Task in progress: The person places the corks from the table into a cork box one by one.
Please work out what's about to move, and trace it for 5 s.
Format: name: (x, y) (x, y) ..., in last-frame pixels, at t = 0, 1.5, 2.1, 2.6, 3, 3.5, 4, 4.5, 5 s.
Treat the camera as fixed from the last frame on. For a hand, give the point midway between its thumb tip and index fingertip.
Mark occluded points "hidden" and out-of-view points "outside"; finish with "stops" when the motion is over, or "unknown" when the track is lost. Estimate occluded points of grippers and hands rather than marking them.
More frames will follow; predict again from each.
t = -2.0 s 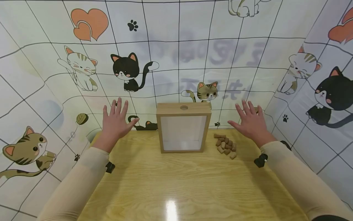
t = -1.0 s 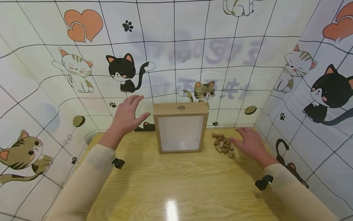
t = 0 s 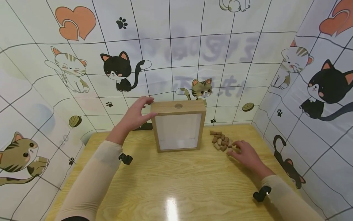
light tan cork: (229, 152) (230, 148) (224, 132) (220, 112) (210, 102) (196, 99) (189, 98) (181, 100) (178, 103)
right hand: (232, 149) (232, 148) (227, 132) (222, 112) (211, 103) (197, 100) (190, 98) (182, 101) (180, 103)

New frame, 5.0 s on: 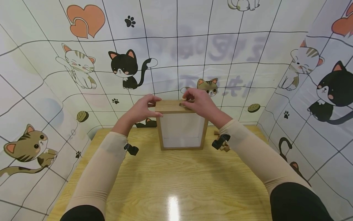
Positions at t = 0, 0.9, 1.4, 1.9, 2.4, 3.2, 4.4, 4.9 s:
light tan cork: (183, 102) (183, 142) stops
right hand: (185, 102) (200, 99) (222, 106) (227, 122) (234, 132) (237, 139) (236, 143) (237, 140)

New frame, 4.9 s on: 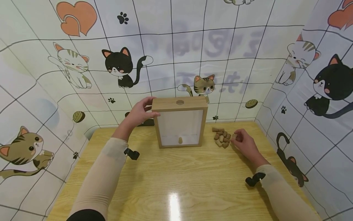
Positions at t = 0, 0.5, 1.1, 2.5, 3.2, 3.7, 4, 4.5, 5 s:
tan cork: (234, 138) (232, 132) (230, 124) (211, 95) (192, 94) (182, 99) (180, 101) stops
right hand: (235, 137) (234, 131) (232, 123) (216, 90) (197, 92) (187, 95) (185, 97) (183, 98) (183, 99)

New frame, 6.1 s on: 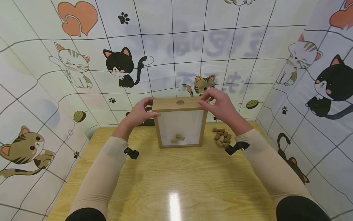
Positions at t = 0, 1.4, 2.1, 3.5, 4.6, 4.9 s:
brown cork: (226, 145) (226, 145) (226, 145) (225, 140) (220, 120) (221, 112)
right hand: (204, 101) (226, 139) (226, 146) (226, 143) (221, 120) (221, 113)

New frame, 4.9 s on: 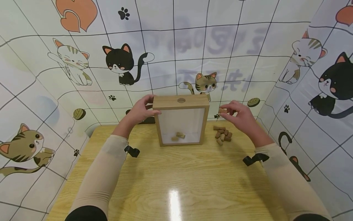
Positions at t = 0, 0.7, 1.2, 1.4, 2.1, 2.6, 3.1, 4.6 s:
brown cork: (223, 110) (215, 99) (206, 96) (203, 95) (191, 95) (184, 98) (181, 100) (166, 135)
right hand: (222, 112) (215, 101) (208, 97) (205, 96) (195, 95) (187, 95) (185, 97) (194, 97)

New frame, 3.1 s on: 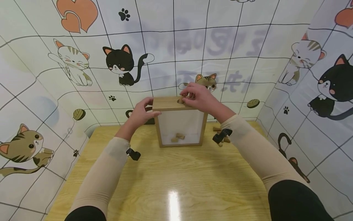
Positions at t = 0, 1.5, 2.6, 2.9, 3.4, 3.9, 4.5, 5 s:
brown cork: (181, 101) (165, 136) stops
right hand: (184, 98) (194, 98) (225, 118) (224, 123) (224, 134) (223, 141) (221, 143) (220, 143)

